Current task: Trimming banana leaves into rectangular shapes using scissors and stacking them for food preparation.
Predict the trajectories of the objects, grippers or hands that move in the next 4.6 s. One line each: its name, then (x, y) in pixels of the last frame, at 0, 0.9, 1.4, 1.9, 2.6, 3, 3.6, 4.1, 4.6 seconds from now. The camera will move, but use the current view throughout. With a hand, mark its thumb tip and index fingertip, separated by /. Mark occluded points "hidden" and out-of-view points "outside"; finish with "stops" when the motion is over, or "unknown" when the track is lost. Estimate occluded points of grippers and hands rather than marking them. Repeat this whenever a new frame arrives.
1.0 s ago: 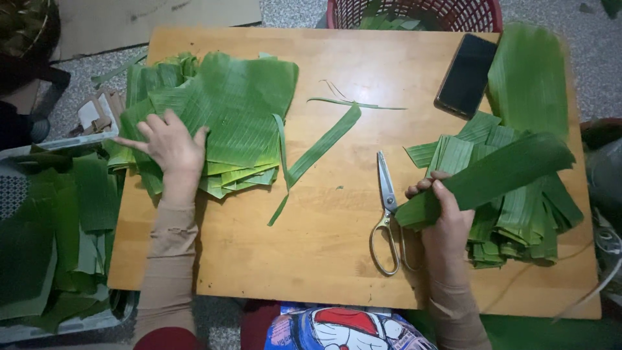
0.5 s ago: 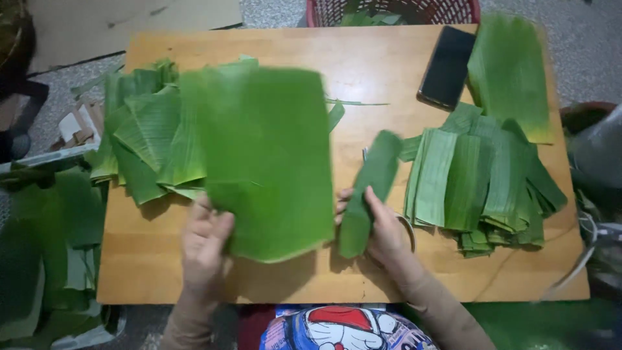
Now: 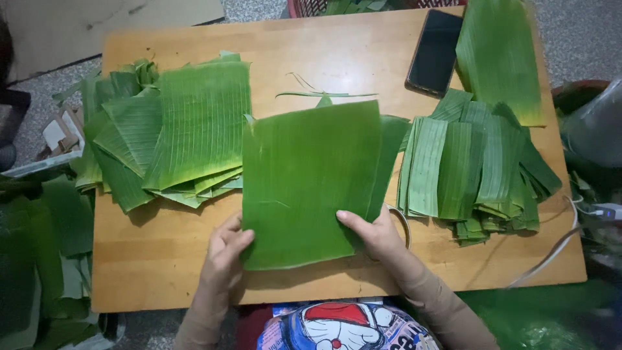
bunch of banana leaf strips: (389, 160) (387, 170) (386, 175) (356, 180) (424, 189) (367, 208) (389, 201) (365, 164) (351, 136)
wide dark green banana leaf sheet: (309, 185) (306, 204) (321, 205) (317, 220) (242, 265) hidden hidden hidden hidden
yellow-edged banana leaf sheet: (201, 123) (201, 123) (201, 123) (201, 123) (201, 123) (201, 123) (199, 122) (314, 203) (324, 219)
left hand: (254, 237)/(264, 221) (284, 252)/(295, 239) (293, 260)/(297, 268) (302, 248)/(314, 252) (286, 304)/(288, 290) (318, 246)/(320, 215) (202, 185)/(200, 154) (296, 274)/(293, 248) (292, 258)/(301, 238)
right hand: (343, 217)/(345, 212) (360, 206)/(337, 200) (339, 239)/(340, 227) (356, 226)/(338, 221) (376, 216)/(380, 199) (333, 261)/(340, 219) (351, 231)/(347, 209) (330, 224)/(325, 214) (339, 259)/(342, 230)

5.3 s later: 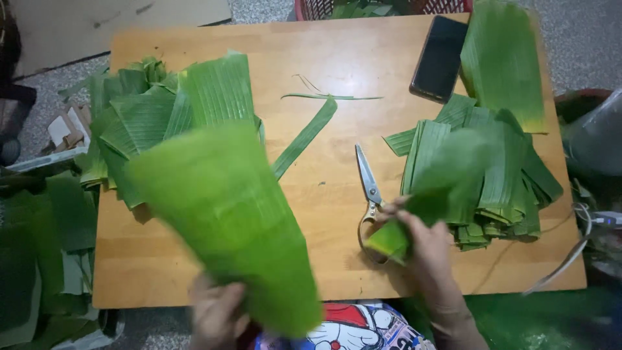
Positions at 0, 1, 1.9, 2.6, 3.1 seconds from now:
bunch of banana leaf strips: (428, 199) (380, 147) (375, 161) (445, 204) (403, 188)
yellow-edged banana leaf sheet: (233, 219) (343, 216) (356, 225) hidden hidden
narrow banana leaf offcut: hidden hidden hidden (291, 191) (315, 190)
left hand: (244, 295)/(246, 263) (310, 262)/(319, 249) (319, 249)/(321, 255) (266, 205)/(266, 198) (257, 200)/(256, 185)
right hand: (397, 214)/(395, 203) (343, 245)/(348, 231) (341, 250)/(346, 227) (390, 210)/(399, 198) (357, 228)/(354, 217)

